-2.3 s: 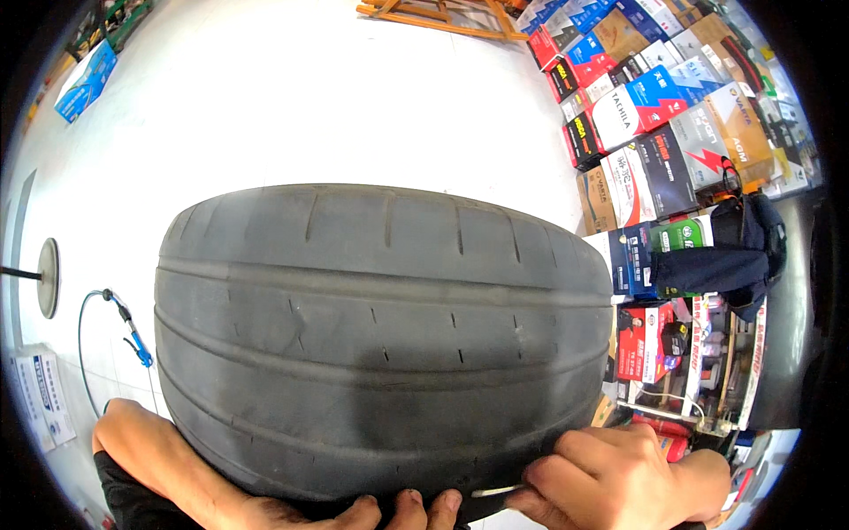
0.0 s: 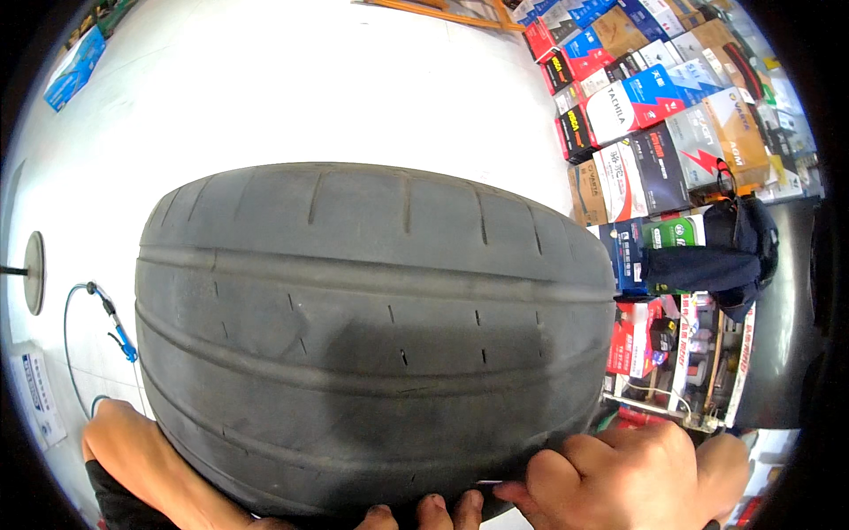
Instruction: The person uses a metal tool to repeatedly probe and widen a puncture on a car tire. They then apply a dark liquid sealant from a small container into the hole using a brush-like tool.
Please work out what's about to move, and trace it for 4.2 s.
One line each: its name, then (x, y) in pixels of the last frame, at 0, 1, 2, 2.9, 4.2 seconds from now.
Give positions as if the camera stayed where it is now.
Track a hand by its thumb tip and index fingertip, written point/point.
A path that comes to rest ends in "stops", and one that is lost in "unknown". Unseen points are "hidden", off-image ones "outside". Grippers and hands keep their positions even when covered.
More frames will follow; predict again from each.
thin metal probe tool: (492, 482) (496, 487) (519, 482) (489, 488) (485, 481)
right hand: (526, 484)/(567, 486) (522, 483)/(561, 484) (535, 496)/(580, 490) (539, 502)/(555, 491) (527, 494)/(546, 491)

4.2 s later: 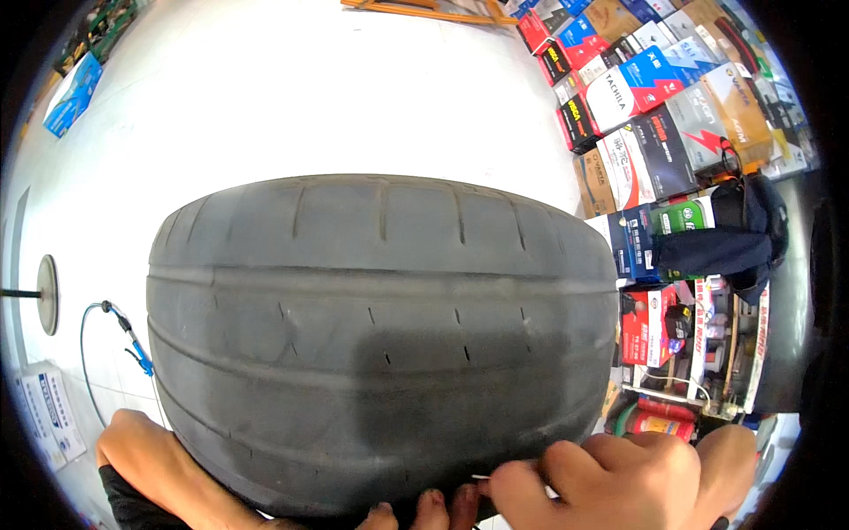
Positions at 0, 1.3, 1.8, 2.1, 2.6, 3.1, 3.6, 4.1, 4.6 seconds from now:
thin metal probe tool: (484, 478) (478, 479) (609, 471) (659, 459) (525, 510) (473, 510) (476, 507) (487, 492) (490, 503)
left hand: outside/(439, 529) outside/(438, 529) outside/(469, 516) outside/(489, 502) outside outside outside outside outside
right hand: (527, 492)/(545, 490) (532, 494)/(538, 492) (642, 504)/(651, 484) (671, 494)/(674, 473) outside outside outside outside (548, 527)/(589, 520)

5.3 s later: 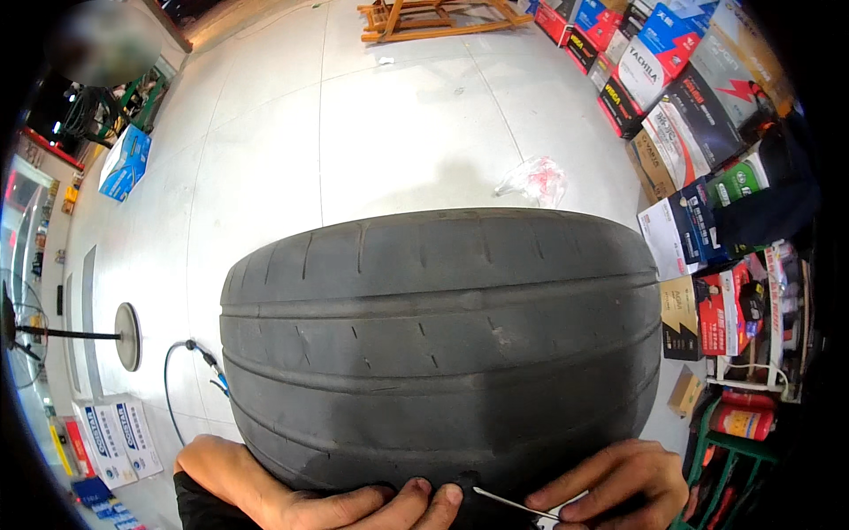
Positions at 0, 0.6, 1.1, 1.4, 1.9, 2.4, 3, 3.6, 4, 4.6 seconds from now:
thin metal probe tool: (511, 503) (491, 507) (495, 506) (493, 503) (496, 491) (550, 487) (536, 513) (523, 511) (514, 502) (513, 503)
left hand: outside/(424, 529) outside/(420, 526) outside/(448, 504) (440, 524)/(454, 495) (432, 519)/(452, 498) (428, 498)/(427, 481) (421, 477)/(424, 461) outside/(431, 513) outside/(440, 507) (418, 528)/(440, 507)
right hand: (555, 529)/outside outside outside (536, 529)/outside (526, 525)/(563, 523) outside/(655, 496) outside unknown

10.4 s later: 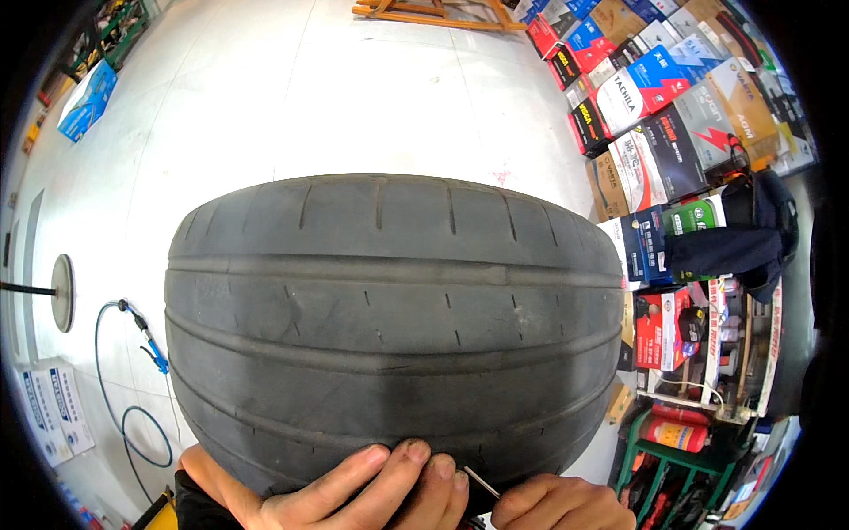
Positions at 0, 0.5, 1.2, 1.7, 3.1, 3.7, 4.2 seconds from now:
thin metal probe tool: (483, 482) (492, 485) (491, 481) (503, 477) (491, 483) (492, 477) (481, 476)

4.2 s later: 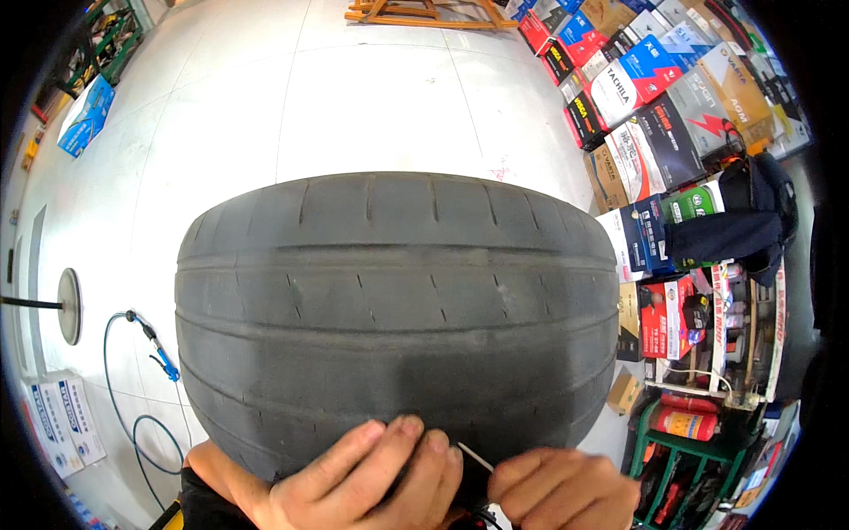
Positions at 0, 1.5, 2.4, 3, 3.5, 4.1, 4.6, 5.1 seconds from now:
thin metal probe tool: (478, 458) (486, 465) (488, 462) (488, 466) (484, 455) (486, 462) (497, 463) (500, 461)
left hand: (448, 511)/(456, 464) (452, 515)/(456, 469) (459, 513)/(456, 469) (460, 522)/(458, 469) (465, 519)/(459, 467) (464, 522)/(457, 469) (455, 507)/(442, 470) (460, 518)/(463, 470)
right hand: outside outside (653, 522)/(594, 529) (668, 509)/(602, 524) (645, 510)/(598, 522) (648, 520)/outside (672, 511)/(608, 524) (664, 498)/(598, 517)

